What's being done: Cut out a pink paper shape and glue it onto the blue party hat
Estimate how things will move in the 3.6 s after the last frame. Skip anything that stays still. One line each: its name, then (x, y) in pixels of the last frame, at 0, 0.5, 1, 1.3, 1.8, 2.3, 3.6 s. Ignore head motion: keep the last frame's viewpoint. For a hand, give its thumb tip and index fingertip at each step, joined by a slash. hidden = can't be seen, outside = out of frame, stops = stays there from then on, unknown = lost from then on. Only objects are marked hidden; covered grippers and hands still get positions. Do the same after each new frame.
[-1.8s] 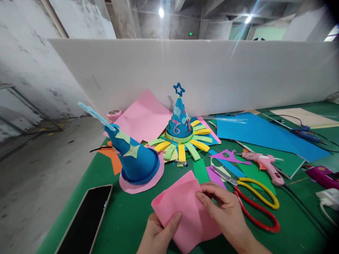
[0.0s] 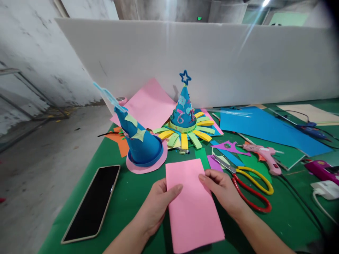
folded pink paper sheet: (193, 203) (190, 200) (185, 196) (183, 194) (186, 218) (189, 217) (161, 227)
right hand: (201, 176)/(208, 188) (205, 179)/(212, 191) (204, 182)/(210, 195) (205, 183)/(207, 194) (192, 192)/(190, 189) (192, 189)/(201, 197) (210, 186)/(212, 196)

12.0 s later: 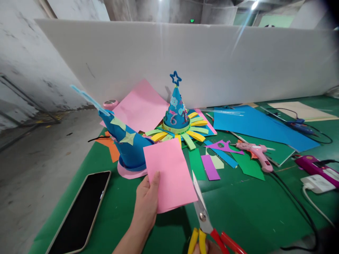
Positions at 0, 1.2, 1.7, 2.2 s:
folded pink paper sheet: (169, 175) (178, 180) (170, 175) (185, 206)
left hand: (160, 173)/(160, 167) (171, 177)/(172, 171) (162, 174)/(162, 169) (173, 192)/(175, 193)

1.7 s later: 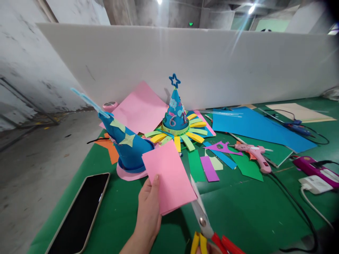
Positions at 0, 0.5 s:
folded pink paper sheet: (169, 177) (185, 207)
left hand: (161, 176)/(162, 171) (173, 193)/(174, 195)

